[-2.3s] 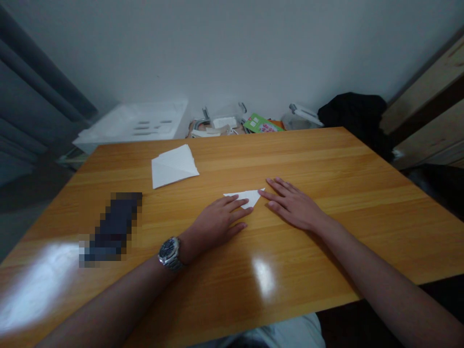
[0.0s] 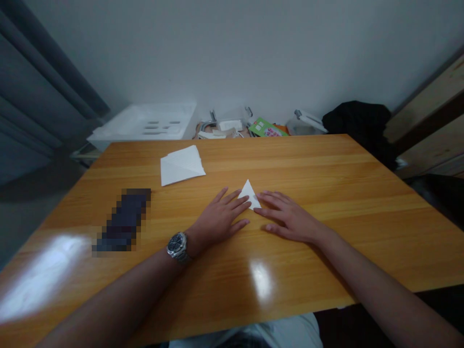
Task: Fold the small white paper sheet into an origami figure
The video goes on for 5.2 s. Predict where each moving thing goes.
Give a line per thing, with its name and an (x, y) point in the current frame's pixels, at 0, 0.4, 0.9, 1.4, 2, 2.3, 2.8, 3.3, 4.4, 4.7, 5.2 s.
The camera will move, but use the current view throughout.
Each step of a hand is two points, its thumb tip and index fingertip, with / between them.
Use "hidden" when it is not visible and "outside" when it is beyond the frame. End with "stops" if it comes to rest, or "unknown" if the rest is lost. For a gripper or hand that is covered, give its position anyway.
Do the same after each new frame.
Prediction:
small folded white paper: (247, 197) (248, 201) (244, 207) stops
left hand: (248, 223)/(253, 205) (248, 220)/(248, 207) (243, 218)/(246, 203) (242, 214)/(245, 205) stops
right hand: (266, 228)/(254, 211) (265, 210)/(254, 200) (256, 211)/(247, 204) (254, 212)/(248, 207) (254, 211)/(248, 205) (254, 209)/(250, 208) (253, 213)/(250, 209) (255, 212)/(251, 208) stops

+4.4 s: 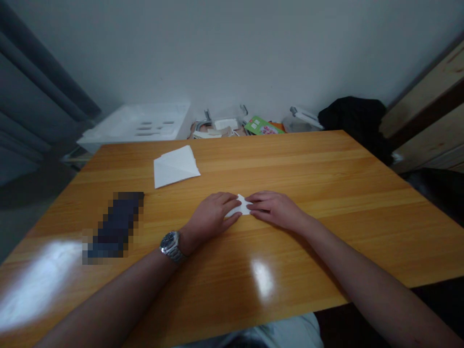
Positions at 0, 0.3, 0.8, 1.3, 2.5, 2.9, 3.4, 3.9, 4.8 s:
left hand: (240, 214)/(242, 205) (240, 214)/(241, 205) (240, 214)/(241, 205) (240, 214)/(241, 205) (242, 215)/(242, 203) (243, 212)/(241, 203) (238, 207)/(238, 202) (232, 198)/(234, 198) (234, 204)/(238, 202)

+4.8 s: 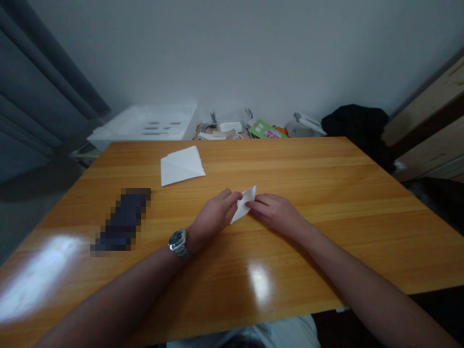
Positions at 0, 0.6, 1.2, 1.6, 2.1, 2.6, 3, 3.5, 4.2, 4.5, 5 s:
small folded white paper: (244, 205) (245, 206) (248, 208) (246, 208) (247, 199) (248, 195) (251, 191) (252, 192) (256, 196) (252, 197) (248, 203)
left hand: (238, 204)/(242, 203) (236, 205)/(242, 201) (243, 215)/(245, 212) (241, 217)/(242, 214) (247, 214)/(246, 208) (248, 209)/(239, 188) (250, 208)/(245, 204) (248, 207)/(244, 209) (247, 206)/(241, 209) (238, 195)/(235, 198) (238, 195)/(235, 198)
right hand: (252, 211)/(247, 207) (256, 209)/(253, 210) (256, 211)/(251, 211) (254, 213)/(251, 214) (252, 210)/(251, 208) (252, 207)/(258, 200) (254, 201)/(267, 192) (254, 200)/(260, 182) (260, 193)/(259, 195) (256, 199)/(259, 203) (252, 205)/(252, 209)

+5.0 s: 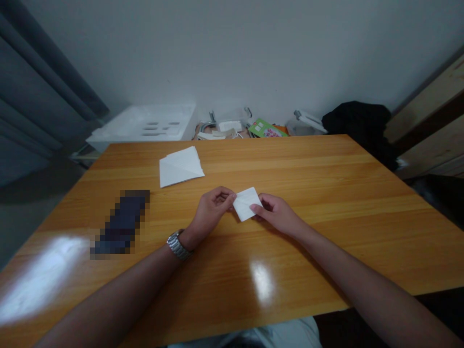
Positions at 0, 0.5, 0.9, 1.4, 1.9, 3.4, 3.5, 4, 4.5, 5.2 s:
small folded white paper: (247, 204) (248, 203) (246, 210) (250, 220) (253, 212) (252, 222) (253, 221) (253, 215) stops
left hand: (237, 196)/(234, 199) (236, 194)/(235, 198) (239, 198)/(237, 201) (244, 206)/(242, 209) (243, 202)/(242, 206) (247, 211)/(246, 214) (247, 210)/(245, 214) stops

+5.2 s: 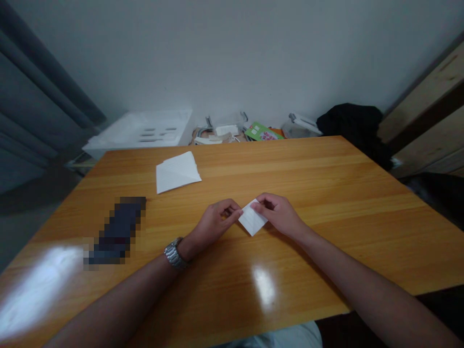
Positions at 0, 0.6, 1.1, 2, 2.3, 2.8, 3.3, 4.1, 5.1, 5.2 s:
small folded white paper: (253, 217) (247, 209) (250, 213) (244, 205) (238, 204) (238, 206) (240, 208) (246, 210) (252, 213) (252, 213)
left hand: (243, 212)/(240, 216) (238, 207)/(237, 207) (242, 224)/(249, 210) (240, 219)/(243, 206) (237, 215)/(240, 202) (238, 218)/(241, 206) (239, 218)/(241, 207) (242, 224)/(246, 214) (246, 234)/(254, 226) (246, 235)/(254, 226)
right hand: (252, 205)/(256, 210) (254, 205)/(251, 200) (254, 208)/(249, 202) (254, 215)/(247, 208) (250, 226)/(243, 217) (254, 215)/(244, 211) (253, 217)/(246, 215) (257, 212)/(252, 213) (257, 207)/(258, 207) (257, 206)/(259, 207)

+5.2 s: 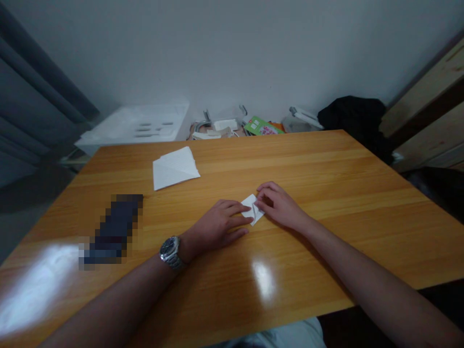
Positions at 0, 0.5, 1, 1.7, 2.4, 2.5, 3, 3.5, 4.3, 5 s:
left hand: (246, 231)/(254, 223) (249, 234)/(258, 218) (249, 234)/(257, 220) (248, 235)/(257, 219) (250, 240)/(259, 221) (250, 240)/(258, 221) (249, 237)/(257, 222) (249, 236)/(258, 222) (247, 243)/(257, 231) (246, 243)/(258, 224)

